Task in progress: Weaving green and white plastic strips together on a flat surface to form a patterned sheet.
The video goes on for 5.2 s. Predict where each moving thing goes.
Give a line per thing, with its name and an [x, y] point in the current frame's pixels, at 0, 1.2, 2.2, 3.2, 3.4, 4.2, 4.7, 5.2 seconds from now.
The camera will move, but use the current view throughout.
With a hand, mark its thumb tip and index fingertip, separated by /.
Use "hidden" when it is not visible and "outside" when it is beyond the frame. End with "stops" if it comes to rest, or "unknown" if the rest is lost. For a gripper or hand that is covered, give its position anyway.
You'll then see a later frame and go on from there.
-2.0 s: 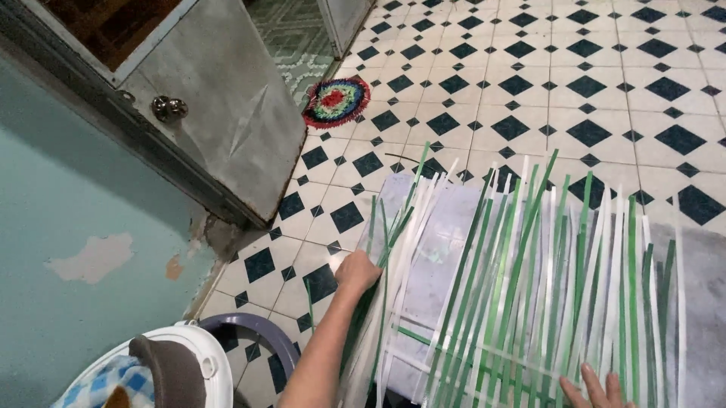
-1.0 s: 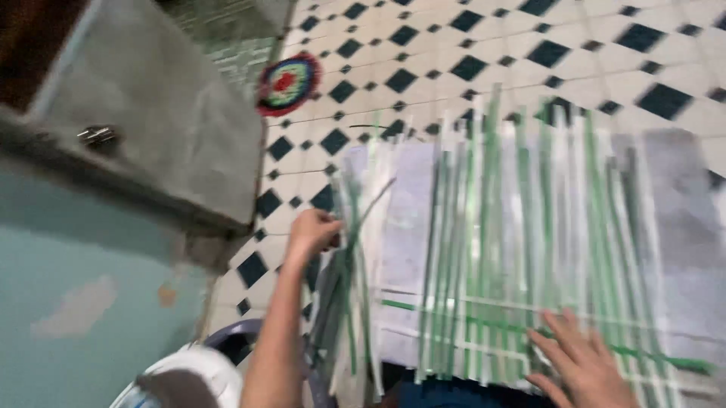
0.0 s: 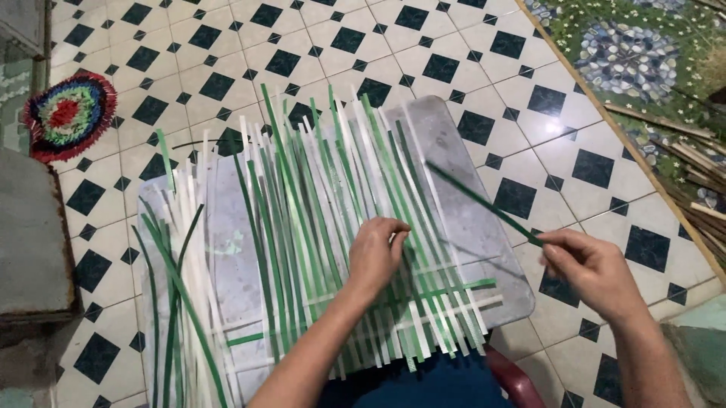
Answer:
long dark green plastic strip: [522, 229] [570, 249] [580, 265] [560, 263] [563, 260] [570, 256] [569, 261] [567, 268]
left hand: [406, 232]/[408, 231] [422, 214]/[420, 218] [424, 200]/[420, 207] [429, 191]/[420, 207] [422, 200]/[425, 210] [412, 193]/[402, 201] [410, 194]/[404, 198] [411, 191]/[408, 198]
right hand: [550, 252]/[536, 241] [545, 246]/[542, 247] [550, 259]/[545, 262] [536, 257]/[532, 260] [532, 255]/[525, 259] [501, 244]/[509, 246] [472, 238]/[484, 244] [472, 242]/[485, 253]

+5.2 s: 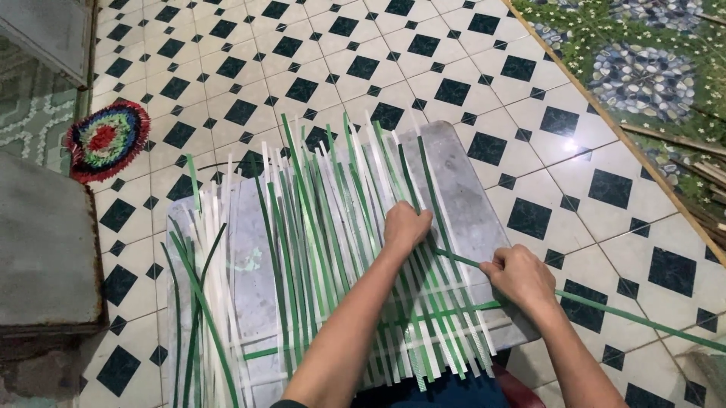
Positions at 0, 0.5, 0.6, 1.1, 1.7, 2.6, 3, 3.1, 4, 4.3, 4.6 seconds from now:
long dark green plastic strip: [579, 298] [584, 299] [584, 299] [587, 294] [565, 272] [555, 265] [543, 261] [545, 261] [575, 271] [572, 273] [545, 267]
left hand: [423, 214]/[420, 221] [416, 214]/[415, 216] [417, 215]/[416, 218] [427, 219]/[428, 219] [427, 246]/[426, 248] [426, 270]/[415, 243] [434, 281]/[424, 248] [432, 276]/[423, 247] [417, 217]/[412, 218] [416, 212]/[412, 216] [419, 229]/[420, 228]
right hand: [482, 268]/[495, 279] [484, 267]/[499, 280] [484, 268]/[497, 281] [486, 265]/[494, 271] [481, 264]/[482, 258] [535, 248]/[550, 240] [519, 255]/[524, 269] [515, 261]/[523, 268] [515, 267]/[529, 269] [513, 265]/[525, 270] [513, 265]/[518, 265]

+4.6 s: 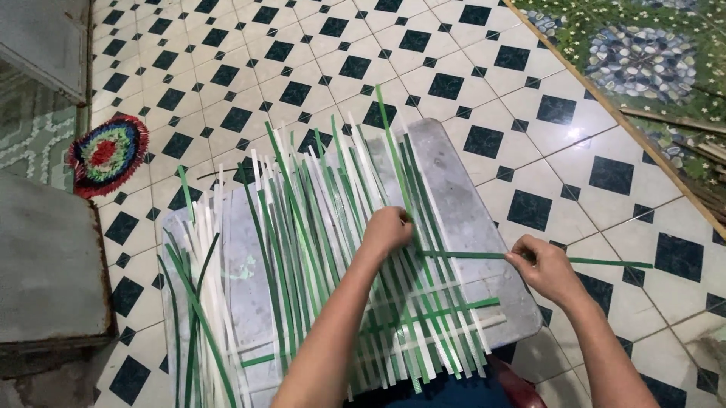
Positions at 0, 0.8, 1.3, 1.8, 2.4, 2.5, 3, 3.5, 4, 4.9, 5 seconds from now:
left hand: [409, 227]/[411, 225] [410, 249]/[410, 241] [406, 242]/[403, 227] [412, 252]/[409, 257] [387, 242]/[388, 243] [383, 242]/[386, 243] [386, 240]/[385, 224] [394, 228]/[394, 229] [401, 226]/[388, 221] [404, 226]/[392, 233] [406, 226]/[394, 230]
right hand: [505, 258]/[511, 257] [507, 257]/[527, 262] [511, 258]/[526, 263] [511, 258]/[524, 265] [519, 257]/[544, 257] [517, 258]/[542, 256] [517, 261]/[541, 260] [517, 264]/[543, 264] [516, 263]/[544, 268] [515, 264]/[537, 267] [514, 264]/[537, 267]

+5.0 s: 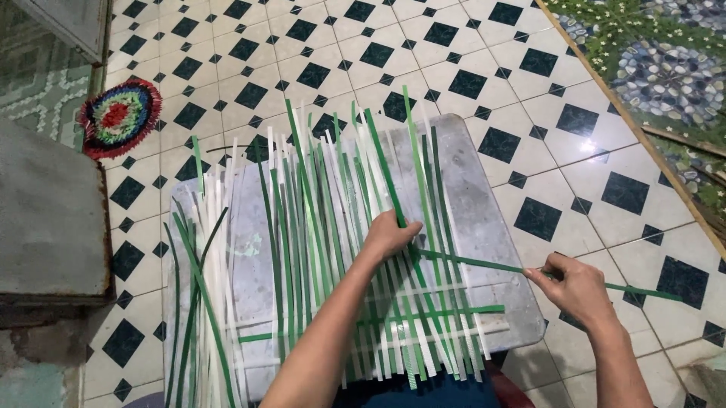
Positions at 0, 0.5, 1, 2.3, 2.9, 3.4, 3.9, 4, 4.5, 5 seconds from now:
long dark green plastic strip: [549, 274] [543, 272] [536, 266] [540, 258] [540, 261] stops
left hand: [421, 223]/[407, 226] [401, 226]/[413, 230] [404, 228]/[406, 231] [406, 252]/[410, 249] [407, 249]/[409, 246] [408, 236]/[408, 231] [402, 224]/[410, 213] [408, 226]/[412, 212] [406, 222]/[407, 217] [410, 227]/[410, 220]
right hand: [526, 273]/[548, 279] [524, 273]/[547, 280] [529, 266]/[537, 275] [528, 258]/[538, 267] [530, 260]/[540, 268] [529, 259]/[536, 264] stops

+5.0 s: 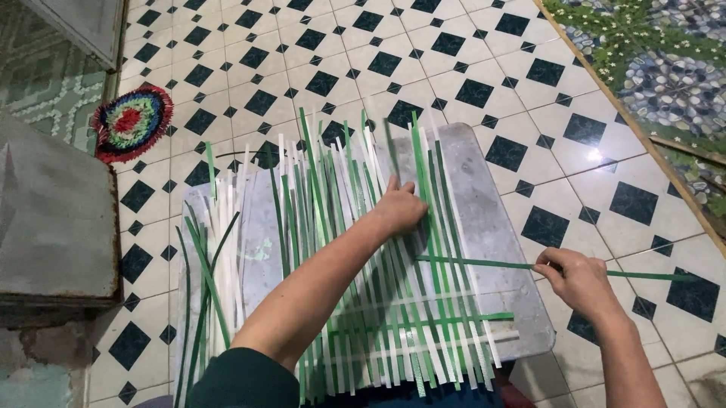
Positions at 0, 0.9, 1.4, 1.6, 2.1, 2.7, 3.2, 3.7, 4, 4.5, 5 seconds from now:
long dark green plastic strip: [551, 269] [556, 270] [545, 267] [549, 268] [544, 265] [540, 270] [531, 261] [539, 265] [540, 267] [527, 262] [524, 256]
left hand: [419, 231]/[418, 224] [411, 229]/[402, 232] [399, 240]/[406, 242] [411, 253]/[413, 253] [402, 266]/[409, 259] [379, 246]/[390, 250] [403, 236]/[406, 244] [406, 237]/[400, 230] [403, 234]/[403, 232] [398, 241]/[398, 236] [397, 263]/[396, 256]
right hand: [536, 267]/[542, 271] [537, 268]/[541, 270] [533, 267]/[537, 270] [534, 267]/[537, 269] [528, 266]/[530, 266] [536, 260]/[550, 281] [526, 258]/[547, 275] [524, 263]/[543, 270] [525, 266]/[543, 273] [523, 261]/[532, 264] [521, 257]/[539, 257]

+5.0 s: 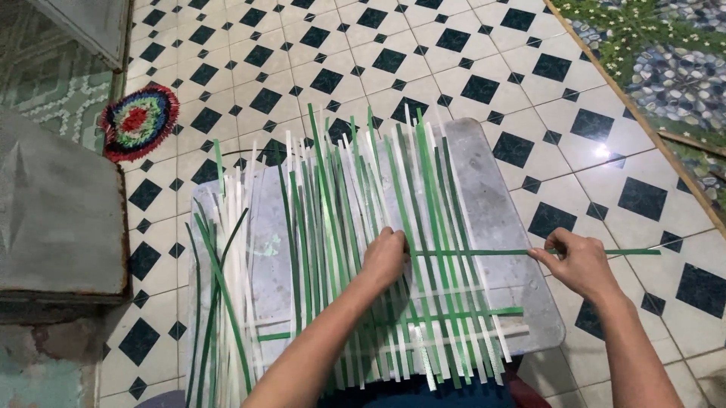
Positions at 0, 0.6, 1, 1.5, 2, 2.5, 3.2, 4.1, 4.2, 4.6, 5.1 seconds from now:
left hand: [405, 259]/[405, 252] [398, 253]/[404, 250] [395, 253]/[404, 248] [396, 245]/[401, 243] [402, 244]/[407, 236] [401, 243]/[398, 227] [390, 255]/[395, 251] [404, 241]/[398, 243] [412, 237]/[396, 246] [400, 236]/[401, 240] [407, 228]/[399, 234]
right hand: [531, 253]/[548, 253] [533, 257]/[550, 260] [546, 263]/[555, 265] [541, 258]/[553, 261] [542, 258]/[554, 261] [542, 259]/[554, 261] [543, 257]/[554, 261] stops

